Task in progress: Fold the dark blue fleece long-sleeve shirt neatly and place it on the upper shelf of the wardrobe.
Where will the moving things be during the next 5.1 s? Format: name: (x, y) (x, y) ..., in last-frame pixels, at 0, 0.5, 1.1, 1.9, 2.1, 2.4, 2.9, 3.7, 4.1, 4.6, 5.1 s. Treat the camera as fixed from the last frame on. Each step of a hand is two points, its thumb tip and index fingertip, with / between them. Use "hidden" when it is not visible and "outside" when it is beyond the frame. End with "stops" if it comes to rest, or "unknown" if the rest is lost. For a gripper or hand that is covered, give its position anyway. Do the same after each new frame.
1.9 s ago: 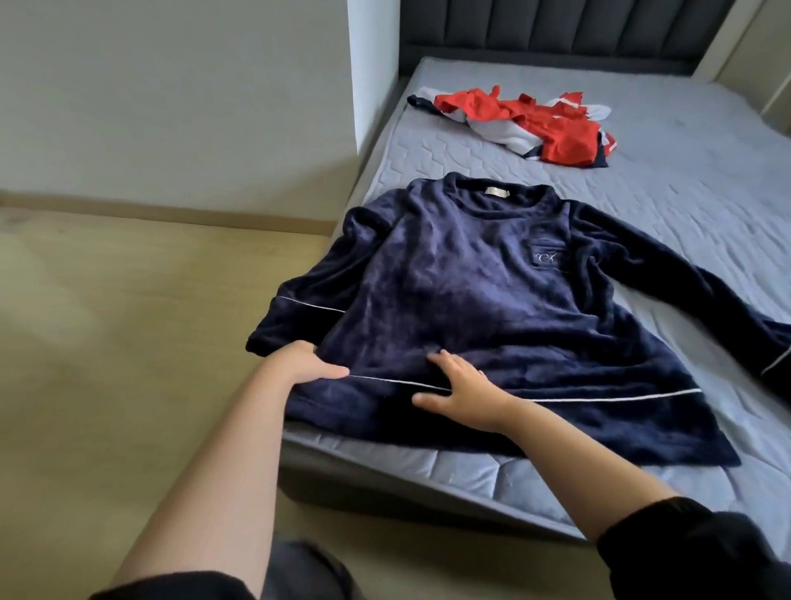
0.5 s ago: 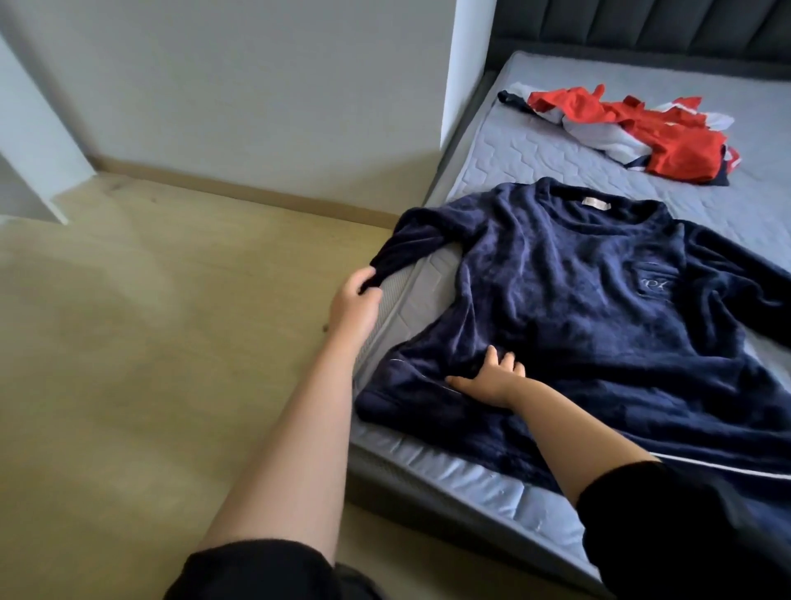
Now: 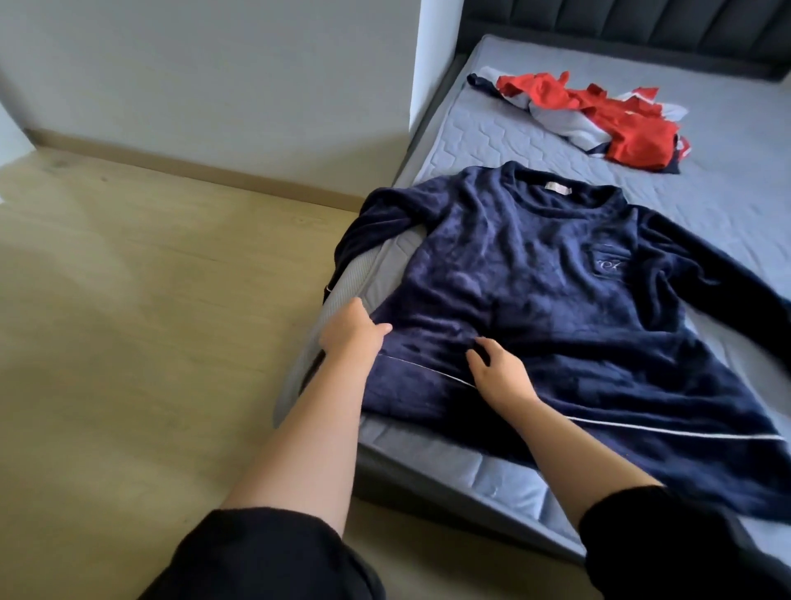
dark blue fleece long-sleeve shirt: (534, 303) (533, 310) (533, 309) (528, 307) (535, 304) (521, 304) (577, 316) (555, 318) (541, 315) (537, 317) (528, 318)
left hand: (384, 324)/(353, 298) (470, 342)/(443, 312) (557, 389)/(544, 349) (663, 401)/(647, 358) (712, 436)/(719, 395) (699, 440)/(705, 414) (570, 308)/(597, 326) (471, 313)/(481, 307) (490, 352)/(475, 330) (457, 278)/(468, 301) (428, 322)/(430, 297)
right hand: (467, 351)/(478, 337) (600, 400)/(630, 387) (730, 431)/(752, 436) outside/(773, 421) outside outside (745, 358)/(673, 368) (633, 378)/(598, 395) (598, 341)/(563, 359) (536, 352)/(532, 346) (527, 339)/(523, 359)

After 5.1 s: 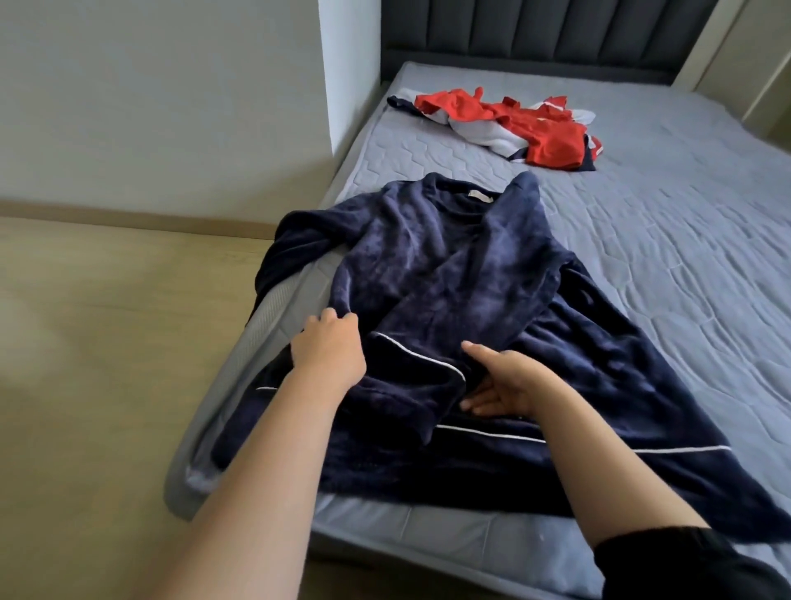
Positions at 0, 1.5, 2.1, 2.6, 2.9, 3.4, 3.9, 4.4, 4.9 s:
dark blue fleece long-sleeve shirt: (455, 328) (444, 308) (445, 315) (450, 324) (462, 330) (458, 331) (451, 327) (444, 333) (447, 333)
left hand: (348, 348)/(350, 320) (504, 296)/(494, 263) (504, 299)/(495, 264) (521, 316)/(516, 288) (529, 380)/(521, 330) (421, 347)/(412, 310) (333, 337)/(300, 323) (330, 313)/(334, 281) (326, 350)/(331, 302)
right hand: (458, 350)/(459, 372) (592, 267)/(594, 276) (535, 272)/(537, 248) (596, 319)/(610, 306) (557, 353)/(563, 322) (479, 350)/(489, 319) (393, 344)/(414, 314) (401, 347)/(417, 313) (402, 345)/(415, 306)

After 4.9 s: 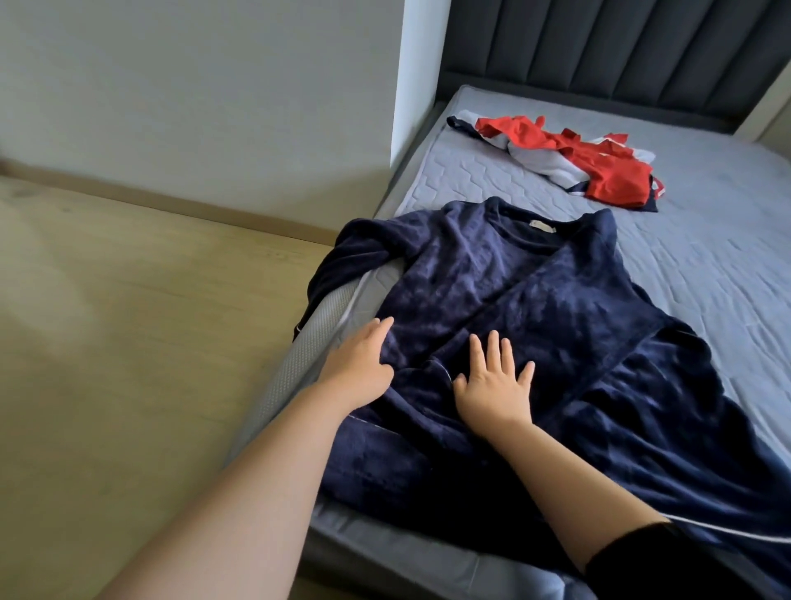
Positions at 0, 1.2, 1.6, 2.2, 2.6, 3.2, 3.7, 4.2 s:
dark blue fleece long-sleeve shirt: (513, 365) (507, 330) (505, 334) (503, 341) (508, 355) (535, 369) (549, 372) (548, 368)
left hand: (384, 365)/(393, 316) (368, 227)/(375, 208) (330, 234)/(344, 229) (311, 217)/(292, 207) (440, 313)/(469, 315) (534, 379)/(550, 384) (575, 407)/(591, 421) (613, 414)/(610, 410)
right hand: (461, 371)/(477, 331) (430, 301)/(450, 277) (430, 300)/(450, 277) (432, 303)/(448, 279) (601, 295)/(573, 292) (684, 381)/(637, 398) (731, 452)/(725, 442) (703, 471)/(699, 456)

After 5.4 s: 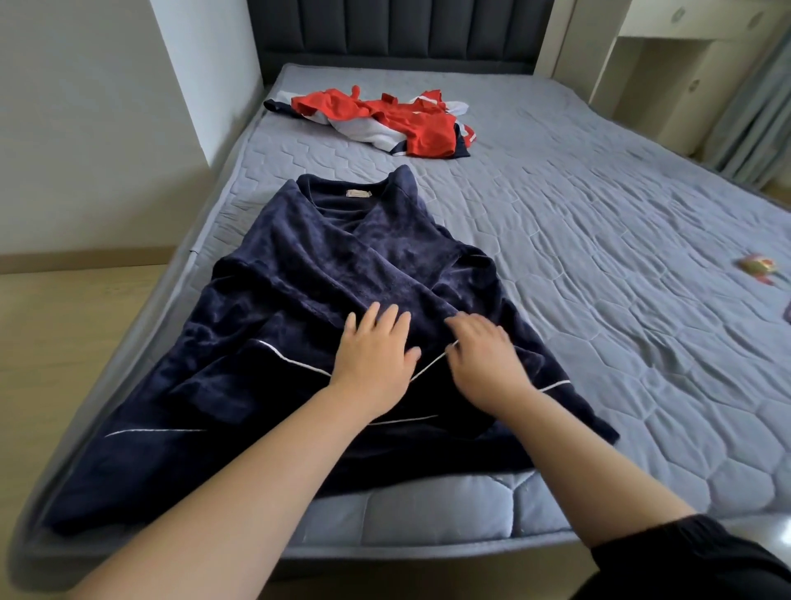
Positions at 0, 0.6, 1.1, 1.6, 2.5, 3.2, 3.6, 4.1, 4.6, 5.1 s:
left hand: (416, 347)/(401, 315) (475, 401)/(470, 352) (525, 424)/(516, 407) (544, 419)/(537, 429) (325, 344)/(324, 317) (230, 296)/(240, 298) (208, 296)/(199, 310) (214, 336)/(205, 362) (236, 296)/(236, 260) (329, 246)/(314, 228)
right hand: (451, 345)/(450, 322) (532, 352)/(533, 343) (572, 431)/(562, 402) (610, 455)/(593, 449) (409, 333)/(410, 294) (328, 302)/(339, 275) (331, 303)/(342, 275) (332, 307)/(344, 281) (329, 304)/(342, 285) (362, 267)/(369, 267)

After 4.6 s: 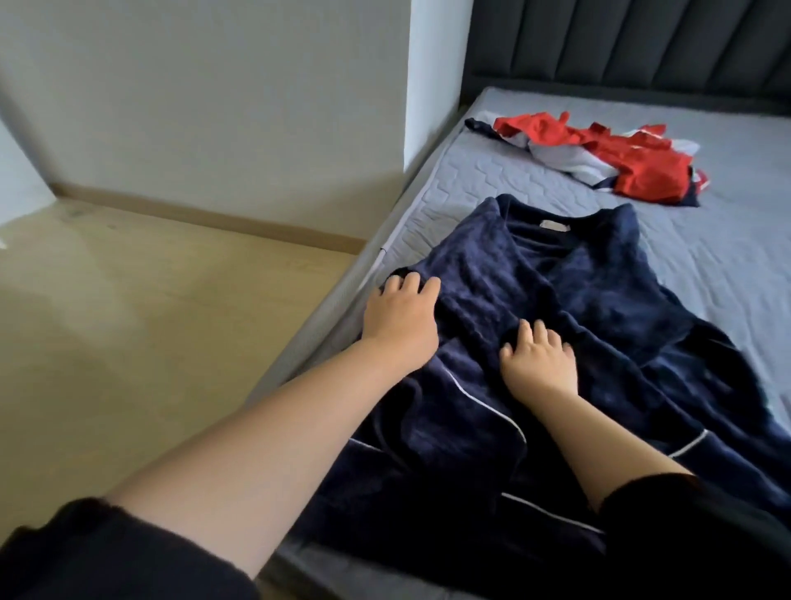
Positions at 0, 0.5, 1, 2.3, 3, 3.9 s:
dark blue fleece long-sleeve shirt: (538, 371) (526, 367) (506, 354) (539, 349) (549, 388) (548, 381)
left hand: (427, 308)/(435, 272) (518, 277)/(504, 253) (516, 287)/(511, 258) (486, 258)/(518, 210) (424, 297)/(448, 293) (432, 255)/(425, 264)
right hand: (508, 343)/(524, 325) (552, 311)/(557, 312) (543, 233)/(551, 218) (566, 274)/(558, 259) (677, 358)/(670, 335) (710, 331)/(714, 348)

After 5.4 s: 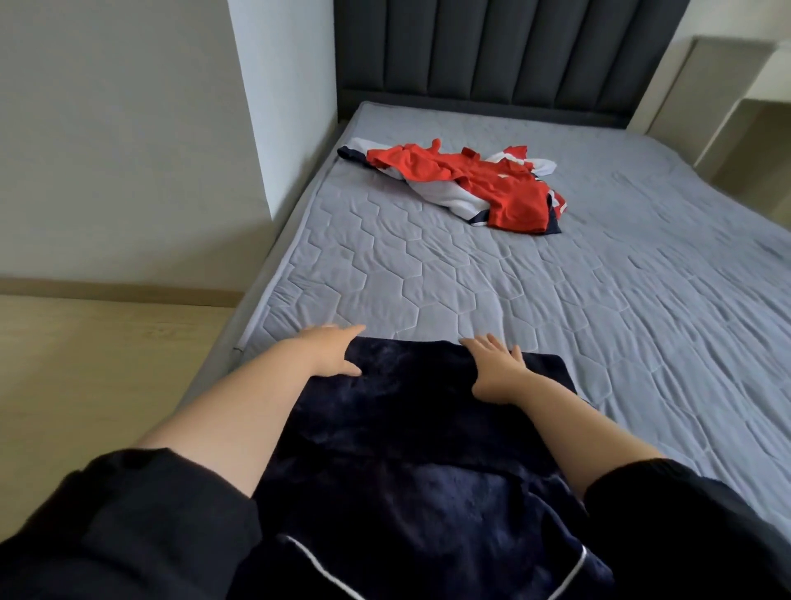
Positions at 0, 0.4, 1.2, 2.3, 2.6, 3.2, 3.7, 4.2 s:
dark blue fleece long-sleeve shirt: (420, 470) (420, 472) (425, 492) (429, 526) (428, 512) (430, 453) (430, 491) (426, 487)
left hand: (362, 369)/(361, 320) (329, 385)/(328, 355) (269, 406)/(279, 382) outside/(351, 495) outside/(403, 535) (363, 482)/(404, 415) (375, 558)/(392, 465) (302, 480)/(347, 427)
right hand: (477, 383)/(463, 335) (512, 400)/(511, 378) (571, 413)/(565, 390) (549, 577)/(548, 525) outside/(475, 537) (467, 540)/(466, 430) (489, 547)/(475, 473) (512, 505)/(500, 451)

